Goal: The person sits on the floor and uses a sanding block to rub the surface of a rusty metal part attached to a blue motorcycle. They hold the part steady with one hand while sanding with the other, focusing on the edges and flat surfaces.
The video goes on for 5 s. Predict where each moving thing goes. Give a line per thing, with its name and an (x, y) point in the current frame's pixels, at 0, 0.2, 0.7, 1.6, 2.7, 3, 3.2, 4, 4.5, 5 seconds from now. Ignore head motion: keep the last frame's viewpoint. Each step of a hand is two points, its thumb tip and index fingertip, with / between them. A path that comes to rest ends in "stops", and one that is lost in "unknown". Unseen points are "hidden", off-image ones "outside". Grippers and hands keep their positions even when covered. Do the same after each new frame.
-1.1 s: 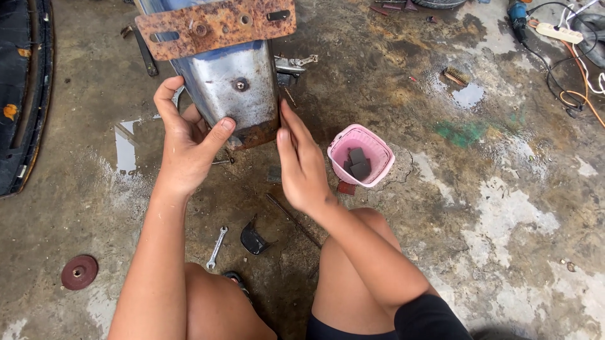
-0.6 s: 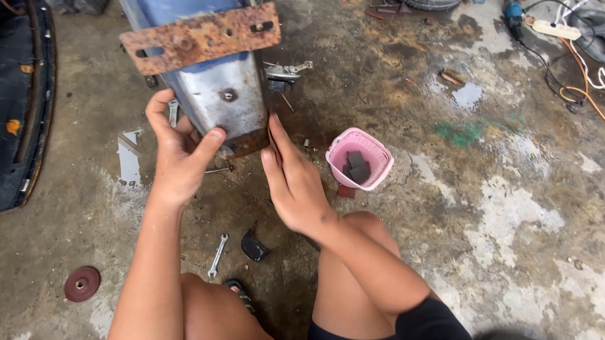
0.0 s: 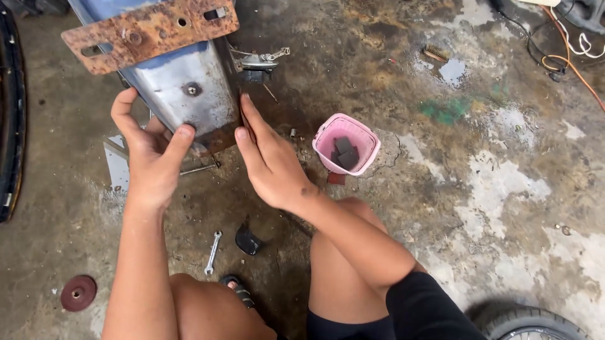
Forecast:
reddish-brown sandpaper pad: (247, 124) (243, 122) (237, 114) (225, 98) (202, 83) (210, 97) (208, 93) (207, 86) (204, 97) (212, 119)
left hand: (186, 126)/(138, 93) (186, 127)/(140, 94) (188, 124)/(137, 88) (177, 131)/(133, 97) (171, 139)/(130, 94) (176, 141)/(136, 102) stops
right hand: (241, 130)/(246, 96) (239, 130)/(242, 96) (231, 94)/(224, 76) (224, 88)/(216, 64) (161, 140)/(190, 38) (154, 170)/(199, 48) (135, 151)/(201, 38) (131, 146)/(199, 35) (117, 176)/(193, 38) (126, 203)/(204, 72)

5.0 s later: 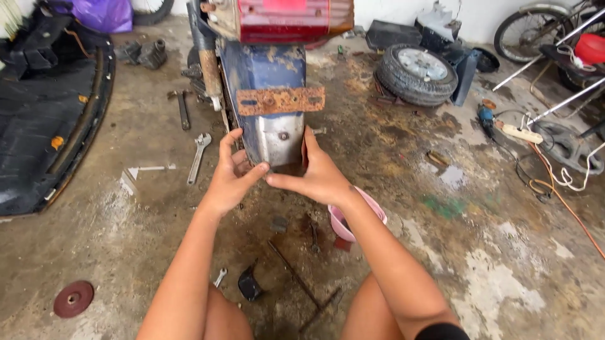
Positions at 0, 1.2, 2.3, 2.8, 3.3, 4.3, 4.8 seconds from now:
reddish-brown sandpaper pad: (304, 151) (304, 151) (303, 160) (302, 159) (303, 165) (312, 169) (321, 175)
right hand: (253, 182)/(299, 126) (263, 182)/(307, 128) (260, 192)/(299, 138) (266, 184)/(303, 133) (280, 167)/(302, 150) (305, 176)/(315, 151) (299, 202)/(321, 157)

